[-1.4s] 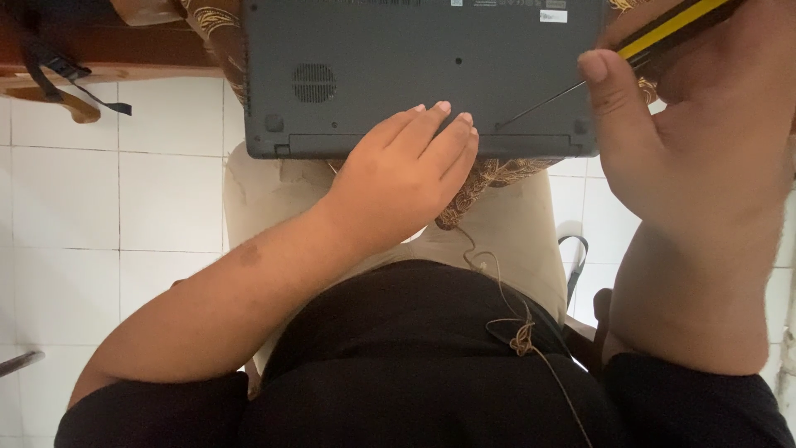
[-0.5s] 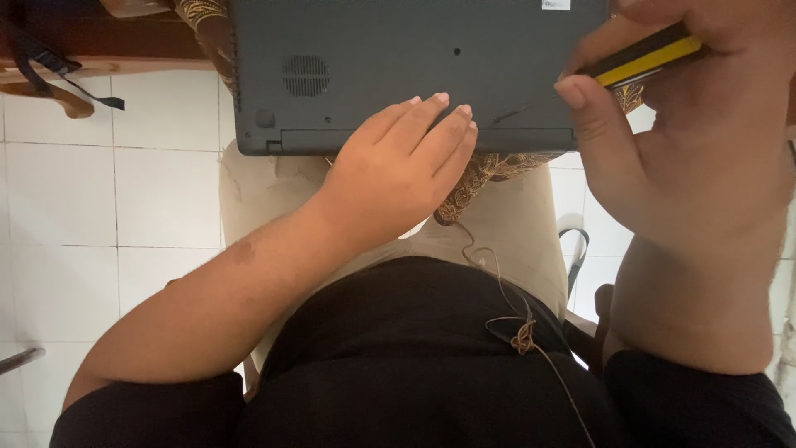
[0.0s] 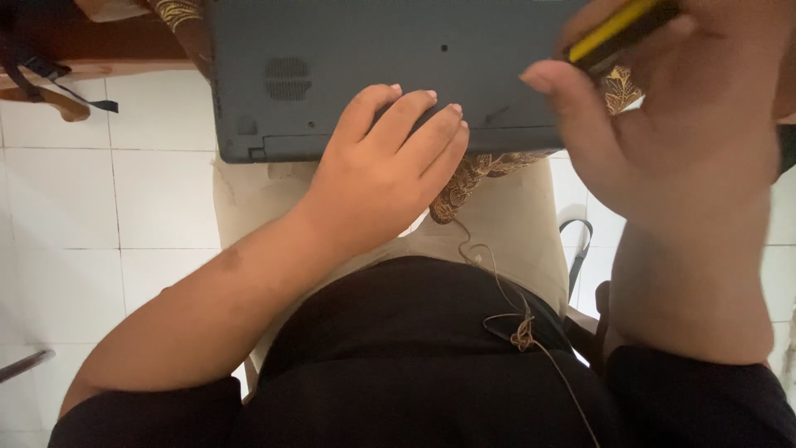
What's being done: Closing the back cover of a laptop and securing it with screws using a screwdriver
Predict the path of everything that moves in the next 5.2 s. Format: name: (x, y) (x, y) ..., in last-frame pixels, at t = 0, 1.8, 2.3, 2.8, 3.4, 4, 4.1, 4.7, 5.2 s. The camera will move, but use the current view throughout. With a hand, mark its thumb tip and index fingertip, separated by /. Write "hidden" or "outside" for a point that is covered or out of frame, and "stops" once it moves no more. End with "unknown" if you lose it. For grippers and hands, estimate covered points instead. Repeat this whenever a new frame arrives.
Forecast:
yellow and black screwdriver: (580, 57) (572, 66) (597, 19) hidden hidden hidden hidden outside outside
small black screw: (486, 119) hidden hidden (497, 151) stops
left hand: (440, 127)/(457, 132) (516, 91)/(515, 108) (542, 84)/(520, 87) (456, 166)/(461, 74) (454, 165)/(440, 134) (456, 162)/(444, 163) (459, 167)/(448, 160) (452, 164)/(447, 159) (463, 176)/(450, 159)
right hand: (536, 56)/outside (602, 25)/(551, 41) (597, 4)/outside outside outside outside outside outside outside

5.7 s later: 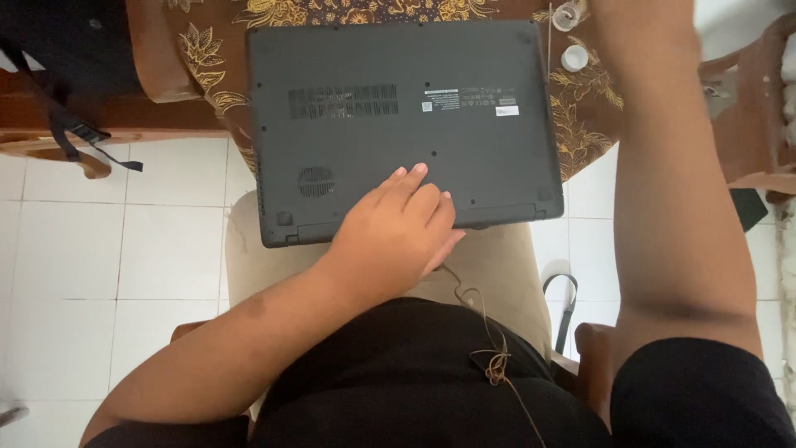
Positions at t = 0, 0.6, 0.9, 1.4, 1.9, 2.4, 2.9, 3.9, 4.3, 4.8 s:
yellow and black screwdriver: (576, 84) (539, 237) (533, 250) (680, 225) (649, 225) (624, 237) (621, 172) (495, 97) (481, 98) (464, 99)
small black screw: hidden (475, 244) (473, 247) (454, 197) (458, 220) (450, 209) (453, 180) (419, 152) (418, 153) (409, 155)
left hand: (458, 229)/(437, 211) (467, 250)/(475, 248) (469, 246)/(466, 254) (443, 198)/(452, 204) (449, 213)/(454, 228) (440, 203)/(446, 215) (416, 190)/(437, 167) (399, 191)/(424, 166) stops
right hand: outside (474, 261)/(491, 249) (464, 273)/(483, 254) (646, 235)/(677, 220) (707, 249)/(651, 216) (668, 266)/(619, 231) (674, 176)/(634, 159) (492, 80)/(510, 68) (475, 77)/(500, 59) (447, 95)/(487, 64)

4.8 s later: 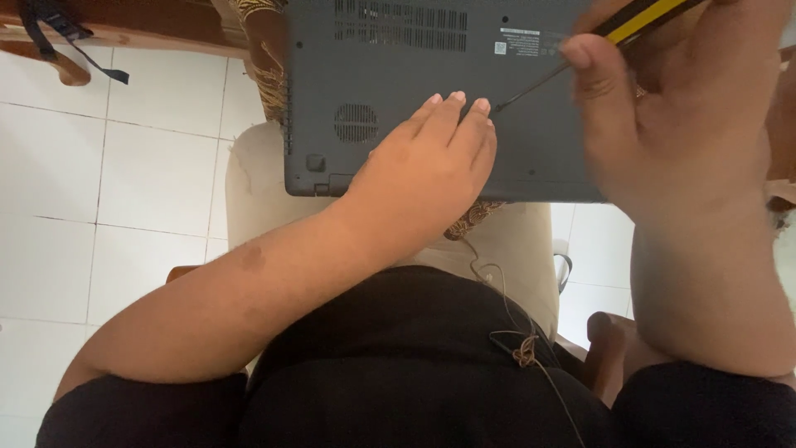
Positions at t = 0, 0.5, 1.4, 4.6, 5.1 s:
yellow and black screwdriver: (597, 41) (597, 51) (604, 60) hidden (651, 199)
small black screw: (498, 108) (505, 106) (509, 85) hidden (510, 198)
left hand: (451, 151)/(483, 128) (455, 146)/(482, 131) (469, 133)/(487, 128) (488, 119)/(480, 116) (479, 129)/(474, 128)
right hand: (574, 32)/outside (555, 52)/(570, 56) (570, 59)/(623, 27) unknown

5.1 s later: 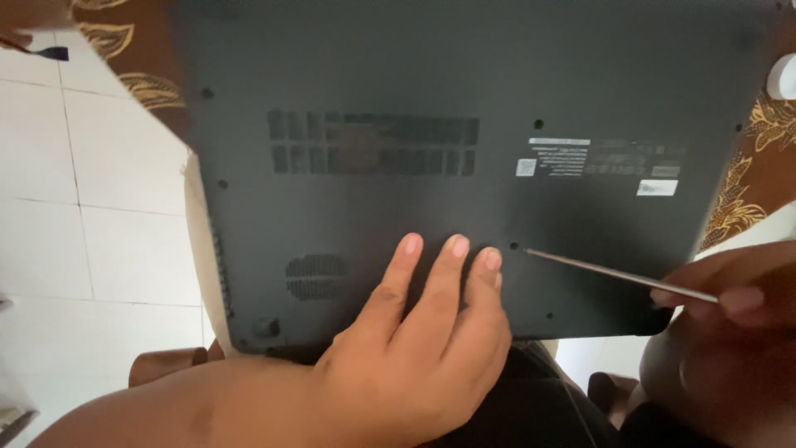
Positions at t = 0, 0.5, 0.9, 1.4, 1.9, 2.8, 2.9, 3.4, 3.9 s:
yellow and black screwdriver: (709, 297) (692, 298) (773, 298) (793, 377) (784, 374) outside outside outside (793, 361)
small black screw: (529, 251) (536, 236) (550, 253) (529, 311) (522, 338) (533, 399) (533, 402) (522, 350) (523, 338)
left hand: (497, 295)/(490, 276) (489, 297)/(489, 269) (522, 368)/(479, 304) (528, 400)/(518, 363) (517, 401)/(522, 406) (512, 399)/(527, 401) (513, 399)/(528, 398) (512, 401)/(526, 401) (510, 381)/(532, 377)
right hand: (725, 302)/(666, 301) (738, 325)/(684, 290) outside/(721, 322) (785, 324)/(720, 386) (719, 334)/(736, 384) (774, 316)/(775, 379) (771, 310)/(752, 402) (795, 334)/(769, 382) outside

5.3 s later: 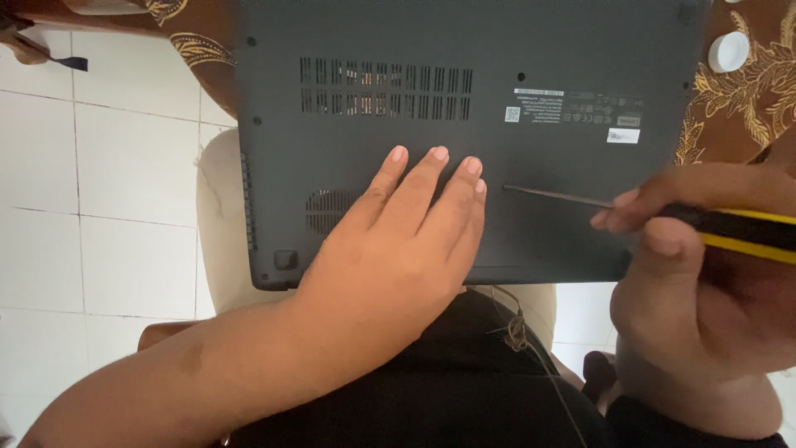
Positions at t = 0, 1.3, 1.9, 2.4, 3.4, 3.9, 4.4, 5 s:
yellow and black screwdriver: (678, 219) hidden (614, 201) (633, 208) (598, 204) (592, 216) outside outside
left hand: (449, 222)/(477, 191) (529, 217)/(538, 216) (526, 208)/(547, 212) (571, 215)/(577, 201) (535, 211)/(519, 216) (546, 217)/(551, 205) (507, 271)/(511, 139) (497, 270)/(483, 107)
right hand: (668, 201)/(634, 223) (645, 229)/(603, 170) (687, 245)/(648, 167) (655, 216)/(661, 178) (707, 241)/(689, 186) (646, 248)/(647, 192) (795, 55)/outside outside

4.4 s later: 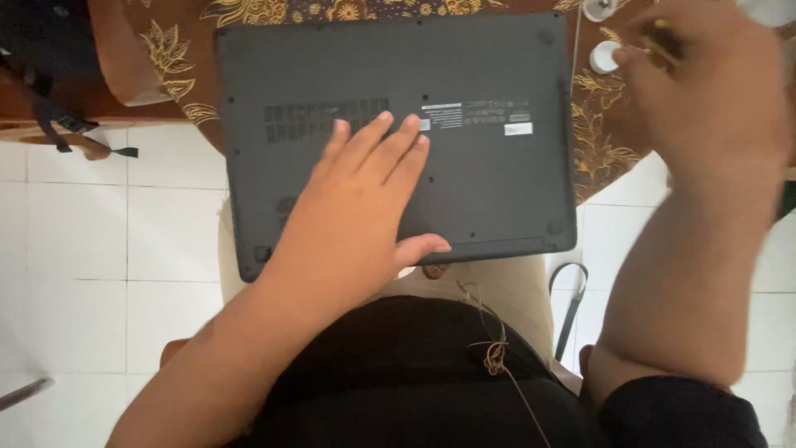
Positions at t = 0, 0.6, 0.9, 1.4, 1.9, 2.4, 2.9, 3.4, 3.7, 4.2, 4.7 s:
yellow and black screwdriver: (659, 40) (617, 3) (616, 0) outside outside (571, 325) (623, 389) (727, 326) (706, 330) (705, 272) (600, 86)
small black screw: hidden hidden hidden hidden hidden (494, 304) (462, 259) (445, 238) (452, 250) (454, 230) (447, 125)
left hand: (446, 247)/(423, 140) (441, 250)/(399, 121) (441, 261)/(397, 135) (439, 262)/(399, 136) (429, 223)/(404, 139) (481, 302)/(490, 296) (452, 261)/(461, 268) (432, 241)/(445, 251) (437, 242)/(446, 252) (421, 227)/(447, 228) (447, 231)/(405, 151)
right hand: (633, 51)/(628, 25) (602, 8)/outside (608, 11)/outside (596, 7)/outside (632, 8)/(659, 19) (489, 313)/(494, 299) (572, 341)/(553, 319) (772, 315)/(686, 311) (782, 385)/(639, 327) (774, 319)/(705, 247) (656, 62)/(615, 59)

